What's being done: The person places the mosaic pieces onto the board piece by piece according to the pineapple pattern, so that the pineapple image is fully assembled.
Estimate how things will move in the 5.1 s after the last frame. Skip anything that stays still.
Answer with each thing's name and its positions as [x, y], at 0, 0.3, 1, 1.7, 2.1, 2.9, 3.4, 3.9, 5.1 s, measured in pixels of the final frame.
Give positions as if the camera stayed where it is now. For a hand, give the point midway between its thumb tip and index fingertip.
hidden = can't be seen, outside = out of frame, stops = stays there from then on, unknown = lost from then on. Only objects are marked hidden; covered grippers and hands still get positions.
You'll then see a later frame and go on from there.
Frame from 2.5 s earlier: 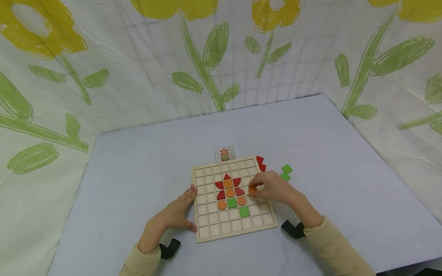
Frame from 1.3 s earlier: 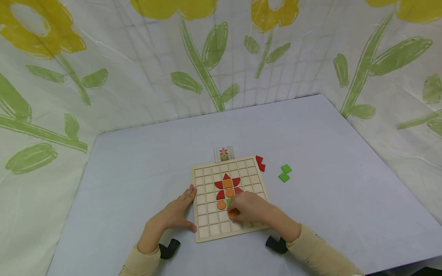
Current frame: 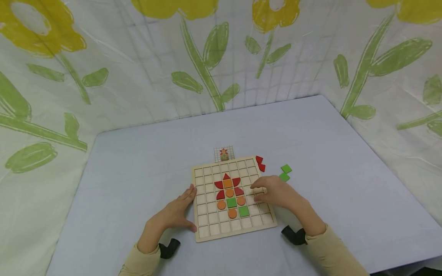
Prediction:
green square mosaic piece: [285, 177] [285, 177] [284, 177] [280, 178] [272, 181] [241, 200] [225, 216] stops
right hand: [250, 196] [259, 192] [283, 178] [278, 180] [269, 183] [237, 202] [219, 218] [219, 218] [228, 208]

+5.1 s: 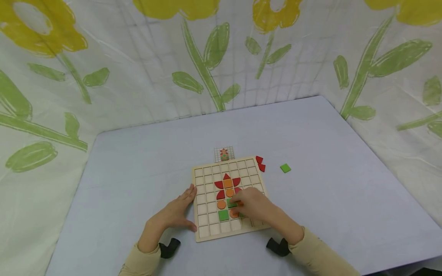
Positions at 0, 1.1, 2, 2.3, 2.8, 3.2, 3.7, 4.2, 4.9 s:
red quarter-circle mosaic piece: [262, 168] [262, 168] [262, 168] [263, 173] [247, 196] [233, 213] [225, 227] stops
right hand: [228, 208] [268, 169] [260, 168] [261, 174] [244, 196] [230, 215] [220, 228] [222, 228] [228, 220]

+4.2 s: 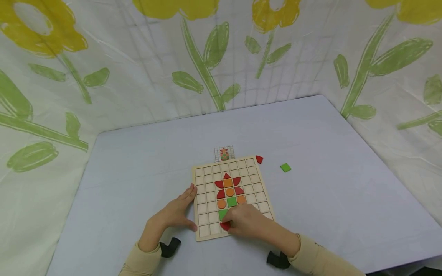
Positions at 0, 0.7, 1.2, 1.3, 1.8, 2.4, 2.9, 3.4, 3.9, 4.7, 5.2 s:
green square mosaic piece: [285, 167] [285, 167] [285, 167] [285, 167] [284, 166] [262, 181] [244, 217] [237, 224] stops
right hand: [222, 228] [228, 220] [279, 168] [283, 166] [281, 167] [257, 183] [238, 218] [231, 227] [231, 226] [235, 206] [261, 160]

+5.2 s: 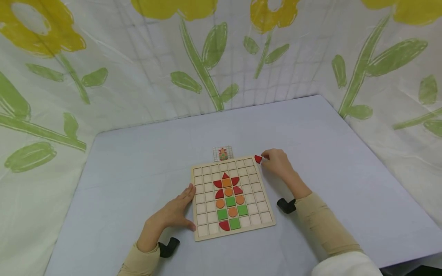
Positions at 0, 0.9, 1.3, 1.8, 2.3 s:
red quarter-circle mosaic piece: [258, 159] [258, 159] [260, 161] [264, 163] [253, 199]
right hand: [260, 160] [257, 159] [257, 162] [259, 164] [248, 203]

